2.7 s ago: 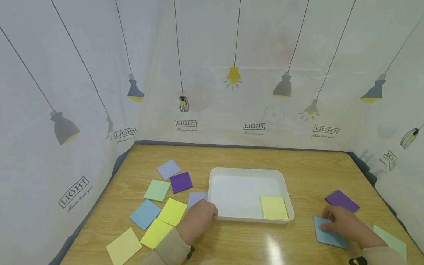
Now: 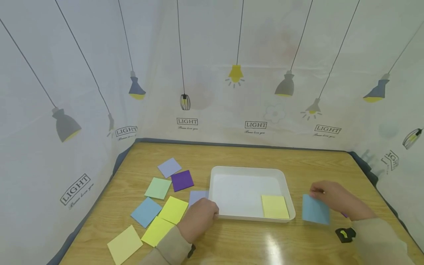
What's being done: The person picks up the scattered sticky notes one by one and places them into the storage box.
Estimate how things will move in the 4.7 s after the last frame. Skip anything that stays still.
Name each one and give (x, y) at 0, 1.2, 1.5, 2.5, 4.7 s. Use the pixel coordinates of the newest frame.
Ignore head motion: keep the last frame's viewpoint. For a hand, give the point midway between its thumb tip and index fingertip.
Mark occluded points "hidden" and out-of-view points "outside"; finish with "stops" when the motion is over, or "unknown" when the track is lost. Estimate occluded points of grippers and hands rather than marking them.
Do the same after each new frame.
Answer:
blue sticky note pad: (316, 210) (292, 201) (286, 199) (264, 196) (250, 205)
right hand: (307, 193) (284, 186) (278, 184) (257, 182) (245, 193)

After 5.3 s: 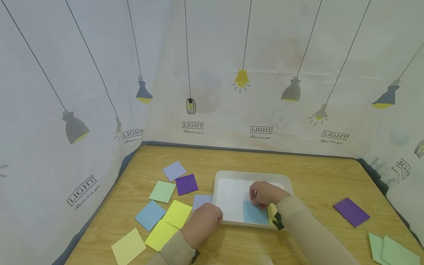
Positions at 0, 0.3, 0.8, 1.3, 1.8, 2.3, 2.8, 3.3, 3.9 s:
right hand: (251, 199) (251, 199) (253, 197) (263, 196) (270, 195) (286, 195) (300, 196) (319, 200) (335, 205)

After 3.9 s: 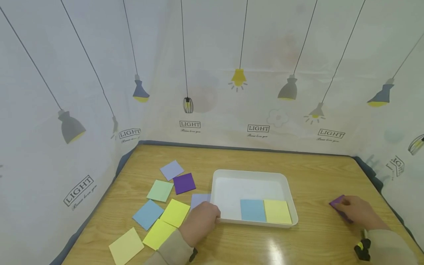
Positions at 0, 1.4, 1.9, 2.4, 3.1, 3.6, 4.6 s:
dark purple sticky note pad: (341, 207) (344, 208) hidden hidden (321, 199) (308, 194) (275, 189)
right hand: (331, 203) (340, 198) unknown

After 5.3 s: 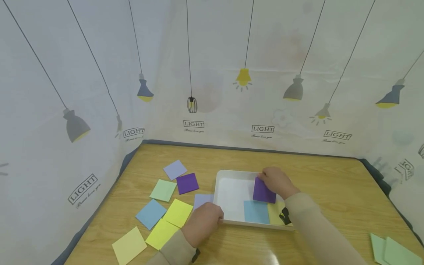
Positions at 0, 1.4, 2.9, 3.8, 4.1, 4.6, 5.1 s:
dark purple sticky note pad: (264, 191) (274, 192) stops
right hand: (258, 175) (267, 178) (273, 176) (287, 184) (293, 188) (310, 200) (321, 207)

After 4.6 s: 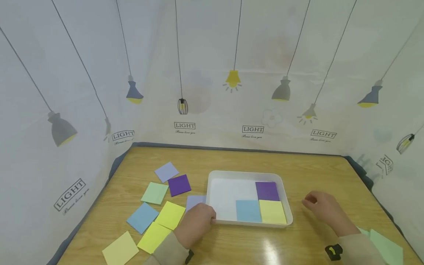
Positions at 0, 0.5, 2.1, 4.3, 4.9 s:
light green sticky note pad: (388, 247) (388, 247) (388, 247) (358, 230) (332, 216)
right hand: (299, 197) (309, 204) unknown

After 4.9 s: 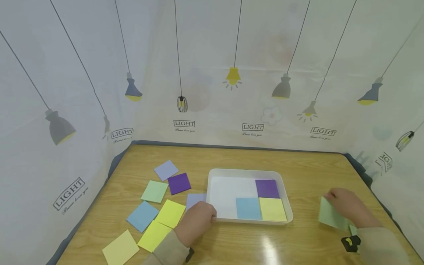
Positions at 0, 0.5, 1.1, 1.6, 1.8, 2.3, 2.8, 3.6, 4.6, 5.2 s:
light green sticky note pad: (333, 213) (322, 208) (310, 200) (299, 193) (292, 190) (277, 186) (263, 186) (249, 186) (246, 187) (245, 187)
right hand: (320, 192) (311, 188) (298, 182) (288, 177) (282, 174) (268, 172) (255, 172) (241, 172) stops

